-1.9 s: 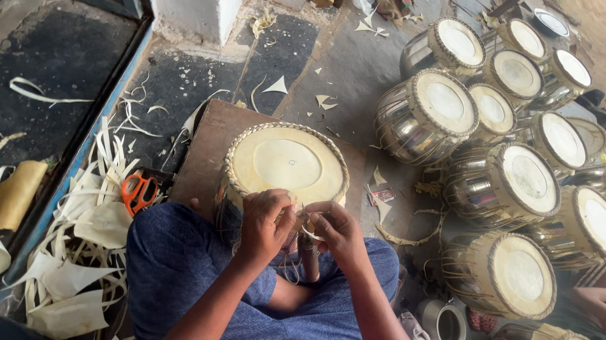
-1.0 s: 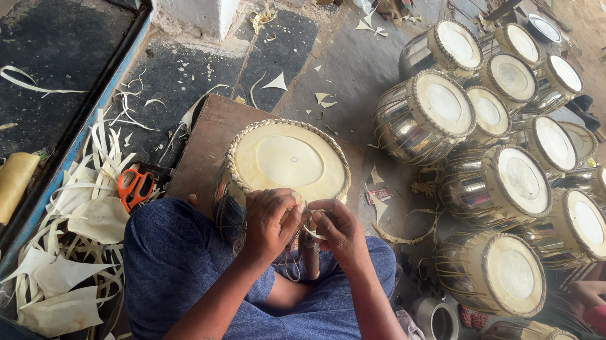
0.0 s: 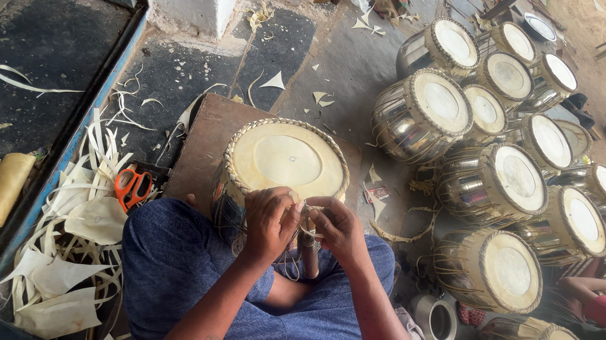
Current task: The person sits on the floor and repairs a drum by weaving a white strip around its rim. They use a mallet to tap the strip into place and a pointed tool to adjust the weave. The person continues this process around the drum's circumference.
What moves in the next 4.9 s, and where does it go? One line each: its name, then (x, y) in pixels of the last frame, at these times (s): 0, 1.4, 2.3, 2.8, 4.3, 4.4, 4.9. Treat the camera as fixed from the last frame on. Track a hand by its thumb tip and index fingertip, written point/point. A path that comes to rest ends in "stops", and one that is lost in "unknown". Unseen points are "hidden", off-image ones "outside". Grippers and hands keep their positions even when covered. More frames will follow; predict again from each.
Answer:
short white hide strip: (307, 227) (302, 203) stops
right hand: (312, 211)/(308, 202) (310, 216)/(312, 210) (313, 214)/(314, 214) (309, 215)/(312, 214) (312, 208)/(310, 195) (310, 205)/(308, 196) (319, 203)/(323, 200)

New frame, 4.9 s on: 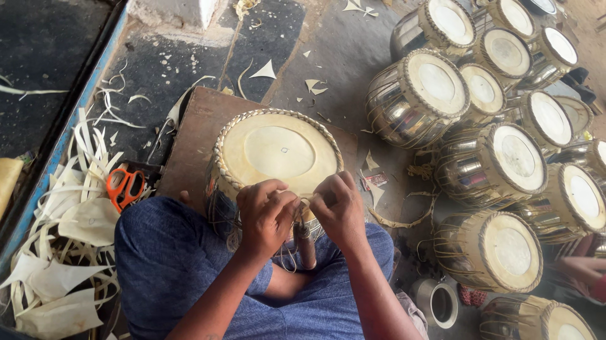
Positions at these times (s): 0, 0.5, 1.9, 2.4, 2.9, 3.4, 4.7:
metal drum with cream skin and braided rim: (276, 166) (289, 167) (312, 180) (300, 184) (297, 173) (296, 177) (305, 160)
wooden-handled awl: (305, 246) (318, 245) (312, 295) (297, 277) (297, 277) (297, 277) (342, 217)
short white hide strip: (299, 198) (324, 196) hidden (322, 205) (310, 212) (301, 211) (315, 161)
left hand: (297, 201)/(294, 195) (305, 203)/(305, 194) (347, 168)/(350, 167) (304, 213)/(302, 210) (300, 212)/(302, 201) (298, 211)/(305, 202) (325, 174)/(308, 149)
right hand: (317, 196)/(322, 193) (303, 254)/(315, 236) (308, 309)/(315, 283) (316, 260)/(317, 253) (309, 232)/(316, 229) (298, 250)/(305, 250) (340, 231)/(351, 204)

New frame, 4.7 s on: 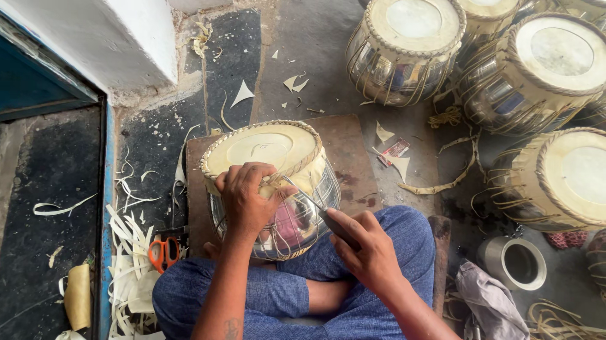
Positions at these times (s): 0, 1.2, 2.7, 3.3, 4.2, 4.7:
metal drum with cream skin and braided rim: (272, 184) (273, 184) (257, 206) (248, 212) stops
wooden-handled awl: (333, 223) (322, 220) (319, 280) stops
short white hide strip: (280, 181) (276, 182) (289, 251) (253, 240) (253, 235) (252, 233)
left hand: (297, 189)/(272, 172) (300, 187)/(273, 178) (276, 230)/(273, 225) (276, 237)/(267, 238) (276, 237)/(270, 241) (278, 231)/(267, 234)
right hand: (334, 240)/(332, 210) (325, 236)/(324, 205) (318, 263)/(313, 259) (286, 242)/(266, 225) (287, 236)/(283, 226) (289, 234)/(291, 227)

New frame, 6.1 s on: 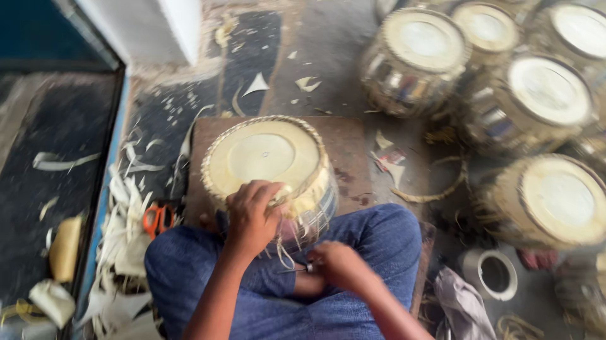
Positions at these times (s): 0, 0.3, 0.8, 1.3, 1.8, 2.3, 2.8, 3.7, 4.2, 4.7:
metal drum with cream skin and braided rim: (268, 177) (268, 172) (264, 168) (269, 171) (308, 169) (275, 182) (287, 179) (272, 176) (275, 174) (272, 181)
wooden-handled awl: (312, 267) (311, 266) (311, 266) (311, 266) (322, 284) (567, 278) (550, 239) (270, 157) (258, 189) (273, 201)
short white hide strip: (281, 195) (290, 194) (305, 205) (306, 225) (298, 263) stops
left hand: (284, 205)/(279, 184) (290, 203)/(289, 187) (281, 199)/(284, 188) (285, 201)/(277, 190) (302, 223)/(303, 212) (284, 246)/(277, 236) (289, 226)/(287, 223) (270, 208)/(269, 200) (260, 207)/(259, 201) (254, 219)/(252, 215)
right hand: (317, 262)/(311, 256) (296, 206)/(304, 207) (324, 213)/(334, 212) (316, 243)/(325, 245) (329, 293)/(331, 273) (562, 286)/(580, 278) (569, 241)/(553, 234) (284, 135)/(277, 131) (246, 159)/(248, 165) (270, 164)/(261, 159)

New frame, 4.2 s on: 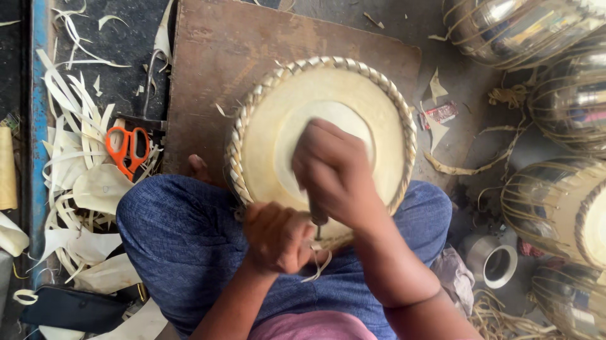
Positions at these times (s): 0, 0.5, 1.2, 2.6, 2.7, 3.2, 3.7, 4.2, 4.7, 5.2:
metal drum with cream skin and braided rim: (320, 151) (318, 166) (314, 179) stops
wooden-handled awl: (317, 206) (326, 220) (349, 200) (319, 200) stops
long white hide strip: hidden hidden (67, 106) (251, 260) (255, 258) (225, 279) (196, 333) (223, 268) (208, 286) (192, 270)
left hand: (311, 223)/(310, 211) (304, 246)/(301, 237) (89, 116)/(75, 124) (213, 266)/(228, 237) (218, 269)/(232, 240) (158, 303)/(171, 282) outside/(327, 323) (276, 275)/(273, 273) (297, 266)/(297, 258) (294, 258)/(298, 250)
right hand: (307, 156)/(310, 168) (344, 171)/(324, 151) (365, 207)/(366, 202) (315, 309)/(305, 303) (315, 309)/(306, 301) (336, 301)/(331, 291) outside (313, 298)/(308, 301) (316, 272)/(321, 268) (334, 232)/(336, 213)

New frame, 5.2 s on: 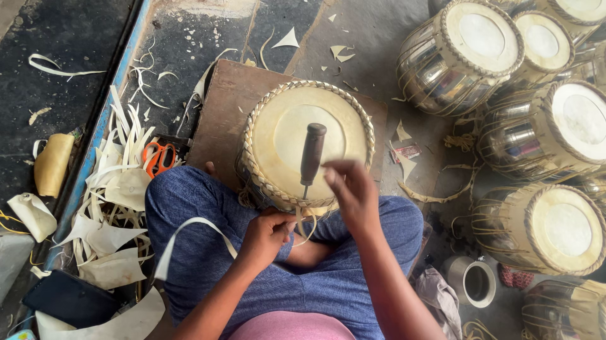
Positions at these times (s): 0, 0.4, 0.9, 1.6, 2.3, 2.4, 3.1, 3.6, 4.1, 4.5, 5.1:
wooden-handled awl: (311, 159) (312, 169) (314, 153) (371, 253) (333, 241) (333, 241) (333, 241) (333, 241) (333, 241) (349, 252) (532, 310)
long white hide strip: (210, 225) (213, 224) (214, 231) (237, 213) (337, 193) (339, 186) (363, 170) (345, 154) (301, 127) (317, 151) (317, 151)
left hand: (293, 224)/(297, 219) (295, 221)/(293, 215) (304, 224)/(316, 212) (295, 231)/(286, 215) (300, 230)/(303, 226) (302, 234)/(302, 229) (301, 233)/(304, 235) (295, 223)/(299, 227) (294, 214)/(299, 216) (288, 213)/(288, 207) unknown
right hand: (325, 173)/(327, 165) (312, 134)/(313, 118) (309, 138)/(314, 125) (337, 239)/(340, 221) (333, 196)/(334, 193) (326, 194)/(327, 187) (318, 202)/(322, 186) (315, 195)/(318, 189) (342, 187)/(345, 193) (345, 259)/(349, 242) (519, 301)/(543, 307)

